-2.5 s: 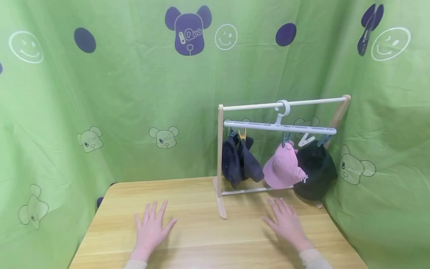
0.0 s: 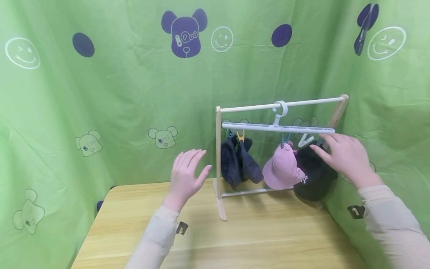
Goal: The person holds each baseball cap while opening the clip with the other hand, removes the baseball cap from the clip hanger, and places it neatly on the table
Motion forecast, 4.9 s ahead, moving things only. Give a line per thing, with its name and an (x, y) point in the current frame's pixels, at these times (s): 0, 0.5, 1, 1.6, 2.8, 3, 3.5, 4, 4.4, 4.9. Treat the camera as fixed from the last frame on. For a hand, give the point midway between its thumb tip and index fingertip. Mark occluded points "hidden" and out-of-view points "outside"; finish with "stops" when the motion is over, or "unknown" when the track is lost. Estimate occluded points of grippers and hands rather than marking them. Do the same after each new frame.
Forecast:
wooden rack with white rails: (275, 150) (275, 150) (275, 150) (275, 150) (275, 150) (275, 150) (274, 151) (271, 152) (264, 153) (253, 154)
pale blue clip hanger: (277, 129) (277, 129) (277, 129) (277, 129) (277, 129) (277, 129) (276, 129) (272, 130) (266, 130) (255, 131)
dark gray cap with white lettering: (230, 164) (230, 164) (230, 164) (230, 164) (230, 164) (230, 164) (234, 167) (230, 167) (223, 167) (212, 167)
left hand: (218, 158) (228, 142) (241, 125) (254, 107) (268, 111) (267, 111) unknown
right hand: (324, 141) (328, 119) (328, 104) (328, 94) (324, 95) (323, 96) (323, 97) (319, 97) (313, 98) (301, 99)

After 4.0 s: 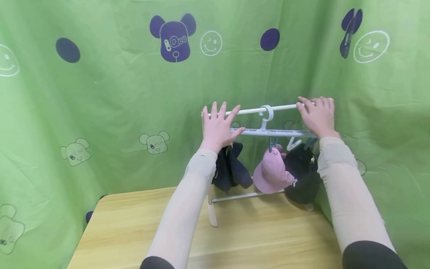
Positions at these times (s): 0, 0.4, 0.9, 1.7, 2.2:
wooden rack with white rails: (263, 155) (256, 156) (246, 157) (233, 157) (225, 157)
pale blue clip hanger: (263, 132) (257, 133) (247, 134) (233, 135) (224, 135)
dark gray cap with white lettering: (222, 172) (214, 172) (204, 173) (190, 171) (184, 171)
left hand: (252, 117) (245, 118) (234, 119) (218, 120) (210, 120)
right hand: (308, 99) (302, 100) (291, 101) (276, 103) (268, 103)

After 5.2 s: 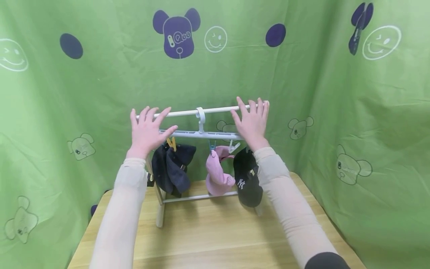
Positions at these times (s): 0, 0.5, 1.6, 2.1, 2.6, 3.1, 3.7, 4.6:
left hand: (185, 118) (181, 120) (174, 135) (171, 144) (170, 151) (175, 161) (177, 166) (182, 171)
right hand: (245, 103) (246, 106) (241, 123) (232, 132) (223, 137) (218, 140) (211, 145) (199, 151)

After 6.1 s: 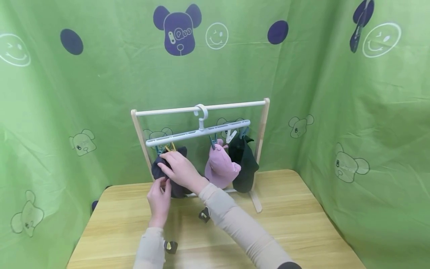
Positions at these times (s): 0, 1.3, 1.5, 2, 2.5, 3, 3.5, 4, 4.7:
dark gray cap with white lettering: (166, 179) (166, 188) (166, 188) (169, 191) (168, 191) (166, 193) (168, 195) (167, 195) (160, 195)
left hand: (179, 179) (173, 187) (174, 187) (178, 189) (177, 190) (175, 187) (166, 189) (169, 191) (161, 192)

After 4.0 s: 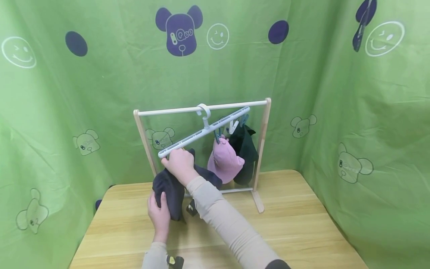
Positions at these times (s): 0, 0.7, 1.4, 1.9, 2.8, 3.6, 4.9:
dark gray cap with white lettering: (169, 194) (163, 194) (160, 196) (157, 197) (143, 202) (124, 210) (131, 226)
left hand: (172, 190) (163, 191) (160, 192) (156, 194) (141, 201) (121, 210) (137, 215)

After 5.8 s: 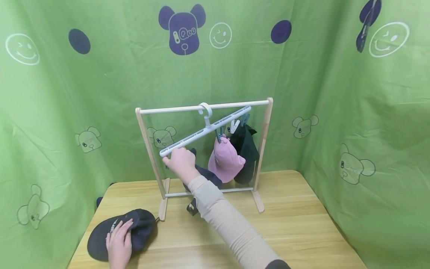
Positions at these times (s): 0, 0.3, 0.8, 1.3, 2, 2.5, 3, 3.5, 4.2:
left hand: (144, 224) (144, 226) (144, 231) (146, 237) (145, 236) (145, 234) (143, 230) (144, 227) (154, 211)

